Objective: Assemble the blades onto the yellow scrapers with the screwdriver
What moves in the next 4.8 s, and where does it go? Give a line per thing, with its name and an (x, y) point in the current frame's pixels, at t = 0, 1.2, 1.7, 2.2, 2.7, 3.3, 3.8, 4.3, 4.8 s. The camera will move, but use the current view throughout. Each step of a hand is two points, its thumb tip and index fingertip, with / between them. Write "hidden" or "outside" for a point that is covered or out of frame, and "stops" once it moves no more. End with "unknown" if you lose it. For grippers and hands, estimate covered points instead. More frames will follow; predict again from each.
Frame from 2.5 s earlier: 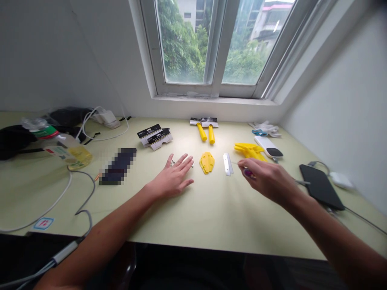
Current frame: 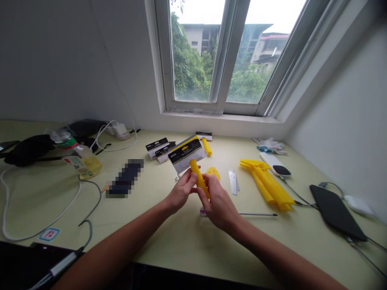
purple-handled screwdriver: (241, 214) (241, 214) (241, 214) (241, 214) (241, 214) (241, 214) (241, 214) (228, 199) (256, 158)
yellow scraper handle: (198, 176) (203, 176) (222, 162) (268, 143) (218, 174) (213, 181) (191, 173) (196, 179) (196, 204)
black and white cardboard sleeve: (186, 153) (211, 175) (210, 180) (170, 152) (166, 151) (165, 149) (168, 152) stops
steel scraper blade: hidden (207, 151) (230, 135) (296, 110) (221, 143) (209, 154) (202, 152) (212, 172) (215, 206)
left hand: (197, 173)/(202, 167) (200, 182)/(197, 168) (199, 191)/(202, 191) (167, 158)/(161, 147) (166, 158)/(156, 150) (166, 154)/(161, 146) (194, 173)/(194, 178) (192, 185)/(192, 181) (191, 206)/(204, 201)
right hand: (199, 188)/(200, 179) (214, 151)/(215, 147) (240, 137)/(252, 130) (306, 122)/(320, 119) (231, 144)/(245, 137) (218, 154)/(226, 146) (222, 161)/(224, 153) (231, 206)/(219, 195) (259, 132)/(257, 153)

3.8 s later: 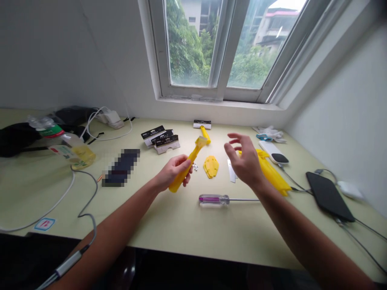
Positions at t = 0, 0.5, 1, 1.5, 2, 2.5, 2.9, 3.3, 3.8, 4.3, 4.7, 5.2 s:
purple-handled screwdriver: (227, 200) (229, 188) (261, 147) (280, 139) (231, 151) (228, 154) (228, 152) (228, 154) (218, 150) (216, 153) (226, 153) (217, 151)
yellow scraper handle: (190, 162) (195, 167) (195, 191) (195, 188) (198, 191) (195, 192) stops
steel scraper blade: (203, 140) (212, 161) (214, 194) (213, 185) (212, 195) stops
left hand: (194, 162)/(193, 167) (191, 173)/(191, 169) (189, 194)/(203, 189) (188, 189)/(201, 180) (193, 195)/(203, 193) stops
right hand: (223, 150)/(226, 141) (232, 195)/(220, 184) (269, 116)/(264, 140) (292, 107)/(283, 134) (231, 125)/(236, 145) (229, 130)/(233, 148) (231, 127)/(234, 147) (229, 128)/(227, 141) (216, 137)/(227, 127) (222, 146)/(221, 139) (229, 142)/(222, 136) (221, 134)/(219, 131)

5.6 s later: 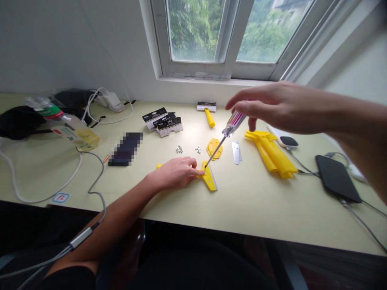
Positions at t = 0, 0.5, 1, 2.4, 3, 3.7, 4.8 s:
purple-handled screwdriver: (229, 131) (233, 133) (227, 131) (236, 126) (239, 142) (242, 140) (240, 144)
left hand: (196, 177)/(206, 176) (196, 177)/(206, 176) (197, 177)/(202, 170) (203, 178)/(210, 163) (202, 178)/(209, 175) stops
right hand: (234, 113)/(235, 112) (238, 94)/(233, 99) (224, 104)/(233, 109) (252, 109)/(246, 91) (255, 127)/(249, 112) (255, 123)/(251, 111) (246, 116)/(256, 126)

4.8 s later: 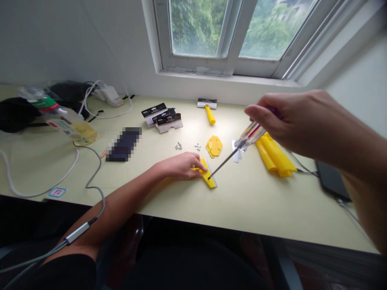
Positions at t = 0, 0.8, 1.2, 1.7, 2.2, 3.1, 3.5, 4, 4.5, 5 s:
purple-handled screwdriver: (242, 142) (239, 141) (240, 141) (241, 137) (236, 137) (240, 137) (241, 137) (252, 125) (242, 113) (242, 117)
yellow scraper handle: (197, 170) (196, 168) (196, 167) (196, 167) (195, 168) (195, 168) (195, 168) (196, 171) (185, 170) (185, 170)
left hand: (202, 175)/(208, 173) (202, 172)/(208, 170) (202, 173)/(209, 170) (202, 173)/(208, 170) (202, 173)/(208, 170) (202, 173)/(208, 170) (201, 173)/(208, 170) (206, 169)/(212, 163) (190, 151)/(190, 153) (179, 146)/(180, 148)
right hand: (250, 112)/(259, 123) (241, 109)/(257, 114) (240, 116)/(250, 113) (242, 111)/(251, 113) (243, 108)/(235, 96) unknown

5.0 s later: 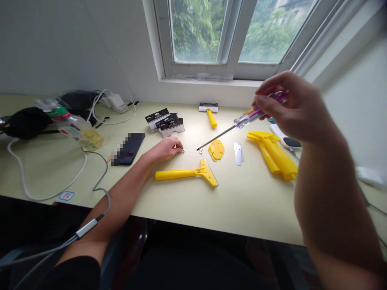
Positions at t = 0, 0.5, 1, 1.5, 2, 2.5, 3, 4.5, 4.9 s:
purple-handled screwdriver: (241, 122) (238, 128) (269, 122) (285, 156) (251, 157) (309, 175) (250, 160) (262, 139) (250, 139)
yellow scraper handle: (187, 173) (190, 175) (194, 166) (193, 159) (193, 160) (194, 159) (195, 159) (198, 174) (198, 174)
steel scraper blade: (212, 172) (213, 173) (216, 167) (214, 156) (217, 151) (239, 154) stops
yellow clamp plate: hidden hidden (209, 169) (208, 158) (208, 160) (208, 158) (210, 156) (216, 176) (215, 177)
left hand: (182, 150)/(183, 151) (199, 172)/(201, 161) (198, 172)/(200, 163) (197, 165)/(199, 155) (196, 166)/(199, 155) (197, 164)/(200, 153) (199, 163)/(200, 152) (203, 179)/(214, 177) (202, 179)/(214, 177)
right hand: (255, 103)/(258, 96) (247, 106)/(245, 104) (292, 79)/(295, 72) (216, 147)/(216, 144) (216, 149)/(211, 139) (238, 148)/(239, 145) (215, 154)/(209, 155) (348, 53)/(306, 107) (306, 69)/(289, 108)

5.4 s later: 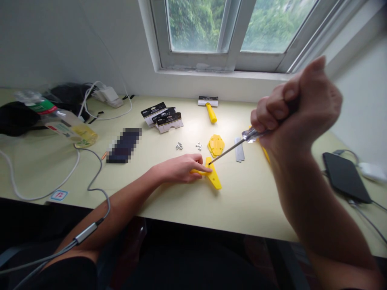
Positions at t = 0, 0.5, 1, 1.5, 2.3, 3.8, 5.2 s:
purple-handled screwdriver: (251, 135) (234, 129) (232, 125) (242, 109) (208, 113) (224, 105) hidden
yellow scraper handle: (197, 172) (197, 172) (198, 172) (197, 172) (199, 174) (190, 172) (193, 155)
left hand: (201, 177)/(213, 174) (200, 176)/(214, 174) (200, 177)/(213, 173) (200, 177)/(213, 174) (202, 179)/(213, 175) (181, 148)/(183, 149) (197, 152)/(203, 147)
right hand: (320, 53)/(291, 99) (243, 90)/(250, 107) (239, 100)/(230, 87) (277, 59)/(267, 46) (221, 88)/(218, 79) (250, 74)/(245, 51) unknown

